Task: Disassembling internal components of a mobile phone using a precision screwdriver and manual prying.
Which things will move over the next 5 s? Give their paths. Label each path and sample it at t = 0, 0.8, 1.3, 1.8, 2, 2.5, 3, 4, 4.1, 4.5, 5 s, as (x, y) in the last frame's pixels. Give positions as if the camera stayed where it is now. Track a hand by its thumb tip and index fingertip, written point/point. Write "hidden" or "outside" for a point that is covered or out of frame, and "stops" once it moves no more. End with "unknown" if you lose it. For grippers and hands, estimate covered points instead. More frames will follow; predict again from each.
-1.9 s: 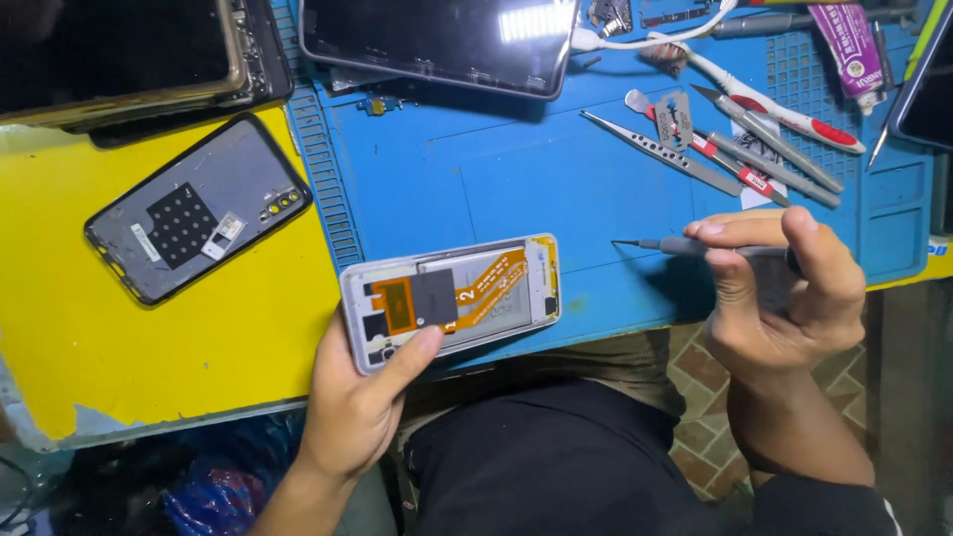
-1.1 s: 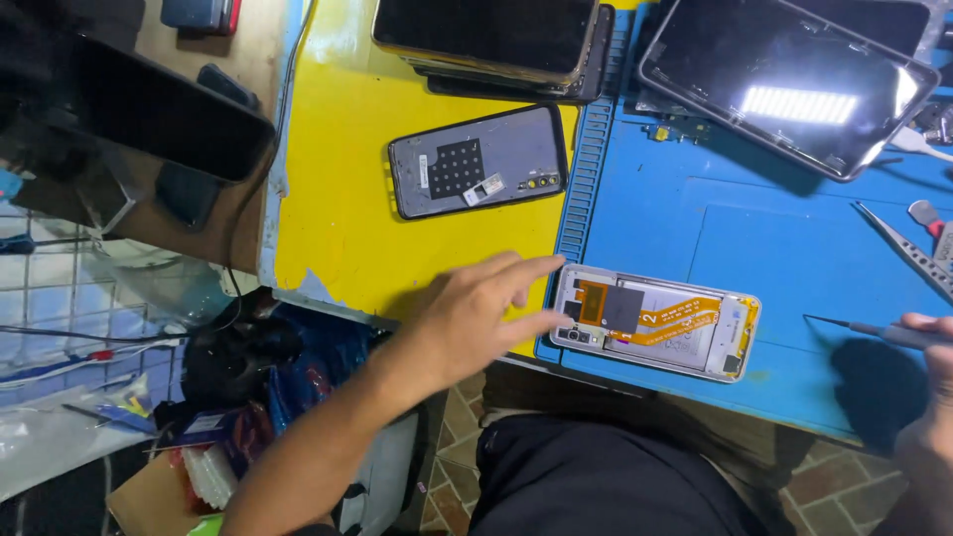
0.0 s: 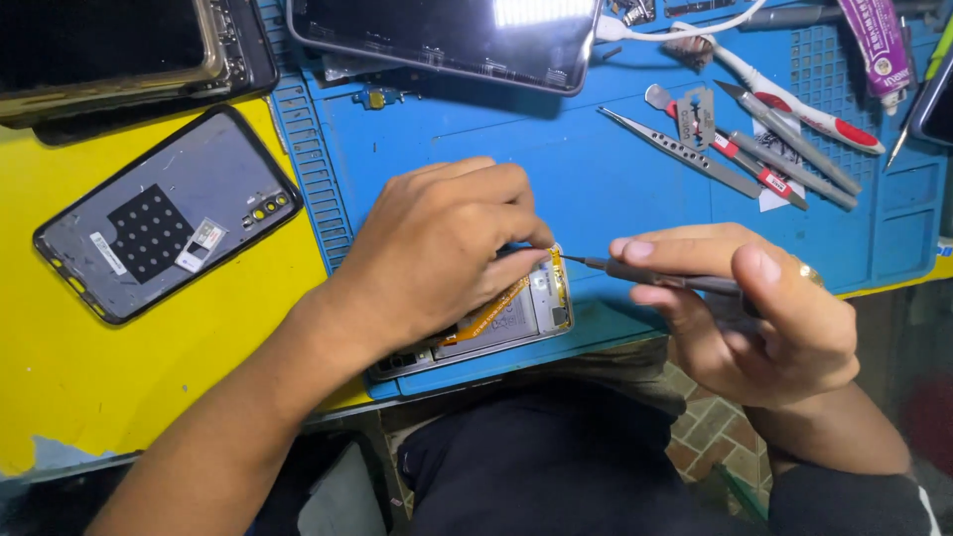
gray precision screwdriver: (670, 278) (641, 271) (623, 269) (613, 269) (613, 261) (608, 252) (601, 250) (605, 248) (603, 252) (611, 255) (616, 259)
SIM card tray: (201, 243) (201, 243) (201, 243) (201, 243) (201, 243) (201, 243) (201, 243) (187, 254) (185, 252) (94, 246) hidden
left hand: (544, 258)/(534, 249) (549, 251)/(548, 245) (535, 261)/(560, 254) (536, 256)/(553, 248) (538, 256)/(544, 248) (535, 257)/(544, 249) (537, 257)/(540, 249) (192, 260)/(168, 236) (195, 257)/(179, 242) (105, 251)/(106, 243) (194, 243)/(189, 231)
right hand: (654, 285)/(757, 252) (645, 275)/(664, 253) (637, 298)/(624, 263) (585, 304)/(602, 267) (581, 288)/(593, 262) (589, 266)/(582, 251) (560, 273)/(572, 250) (601, 258)/(627, 215) (605, 254)/(624, 224) (606, 255)/(617, 235) (615, 260)/(619, 239)

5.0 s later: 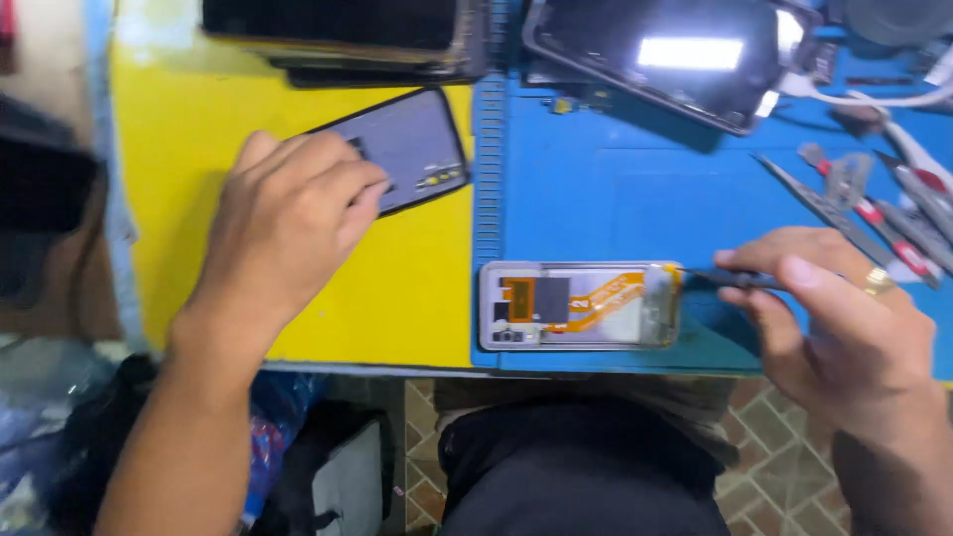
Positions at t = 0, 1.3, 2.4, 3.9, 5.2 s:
gray precision screwdriver: (767, 281) (798, 335) (763, 330) (766, 328) (764, 368)
left hand: (379, 189)/(379, 178) (689, 291)/(681, 294) (381, 145)/(382, 130) (677, 291)/(667, 288) (670, 322)/(682, 319)
right hand: (755, 286)/(790, 260) (771, 338)/(845, 337) (743, 348)/(784, 325) (729, 343)/(750, 330) (763, 414)/(758, 390)

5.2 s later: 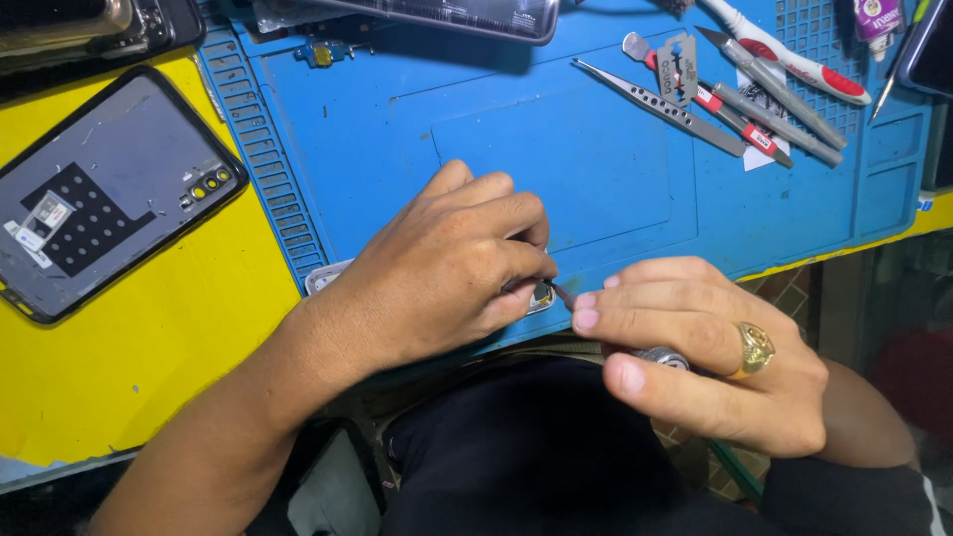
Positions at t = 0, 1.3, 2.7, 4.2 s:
gray precision screwdriver: (616, 329) (640, 333) (623, 314) (633, 324)
left hand: (536, 286)/(546, 279) (552, 283)/(538, 276) (530, 266)/(536, 261) (535, 297)/(532, 280)
right hand: (628, 380)/(609, 363) (682, 380)/(657, 365) (645, 341)/(641, 319) (684, 337)/(623, 307)

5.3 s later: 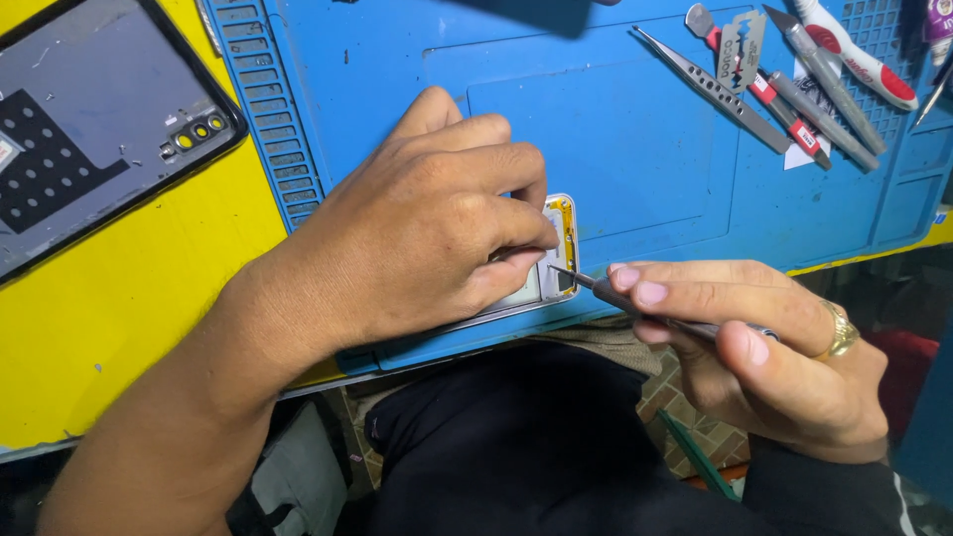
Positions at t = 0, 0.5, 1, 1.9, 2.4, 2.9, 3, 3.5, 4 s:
opened phone with orange flex cables: (454, 271) (457, 270) (457, 288) (457, 288) (482, 274) (504, 262) (509, 260) (452, 283) (447, 287)
gray precision screwdriver: (666, 316) (642, 330) (642, 333) hidden hidden hidden (710, 340) (697, 340) (681, 356)
left hand: (548, 247)/(541, 252) (547, 257)/(532, 257) (252, 73)/(245, 70) unknown
right hand: (704, 326)/(655, 295) (641, 372)/(652, 371) (641, 349)/(657, 365) (783, 496)/(666, 478) unknown

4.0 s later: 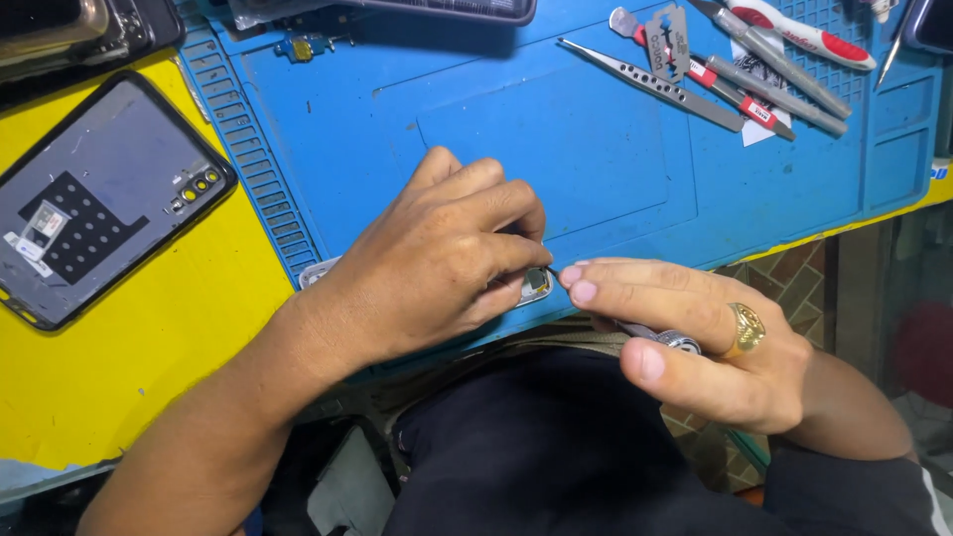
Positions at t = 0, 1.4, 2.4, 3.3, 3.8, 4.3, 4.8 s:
gray precision screwdriver: (625, 320) (598, 292) (600, 311) (625, 361) (606, 371) (615, 340) (604, 325)
left hand: (536, 272)/(545, 263) (147, 225)/(135, 212) (541, 273)/(526, 262) (543, 303)/(538, 298) (539, 302)/(536, 298) (218, 160)/(199, 170) (70, 196)/(46, 172)
right hand: (638, 362)/(631, 350) (599, 304)/(612, 293) (573, 333)/(573, 322) (660, 412)/(638, 413) (589, 395)/(599, 435) (620, 380)/(622, 376) (602, 338)/(609, 334)

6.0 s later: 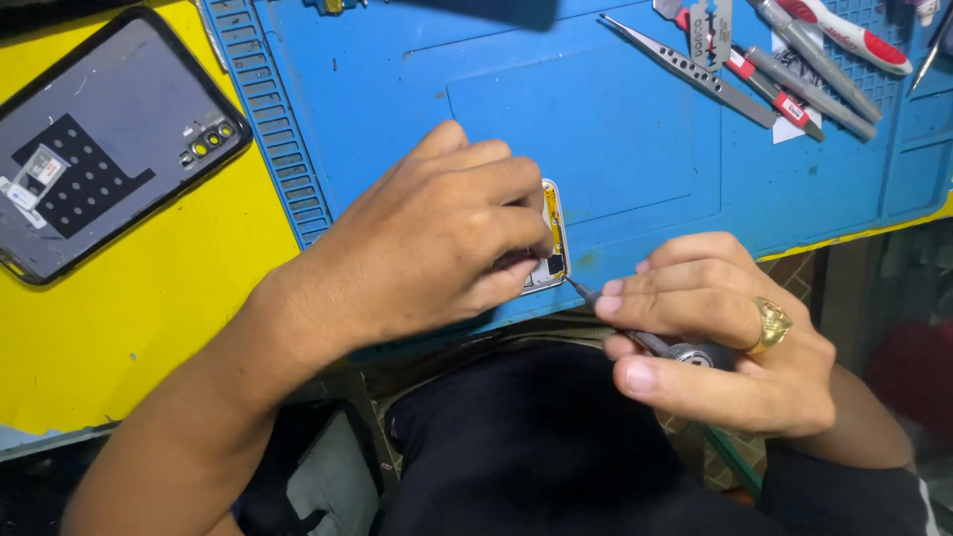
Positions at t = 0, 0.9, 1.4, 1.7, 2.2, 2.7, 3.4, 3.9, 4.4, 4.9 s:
gray precision screwdriver: (640, 332) (640, 353) (623, 345) (604, 347) (641, 345) (700, 256) (664, 198) (655, 243) (610, 275) (603, 274)
left hand: (544, 261)/(529, 253) (549, 292)/(542, 282) (530, 296)/(529, 291) (527, 293)/(530, 289) (533, 280)/(509, 284) (514, 216)/(506, 224) (541, 202)/(521, 191) (543, 213)/(522, 211) (522, 226)/(521, 231) (513, 220)/(523, 226)
right hand: (609, 350)/(616, 364) (688, 402)/(670, 396) (617, 375)/(632, 393) (591, 374)/(604, 401) (648, 371)/(661, 369) (680, 254)/(754, 250) (635, 203)/(743, 151) (661, 257)/(644, 226) (618, 325)/(611, 320) (593, 309)/(603, 319)

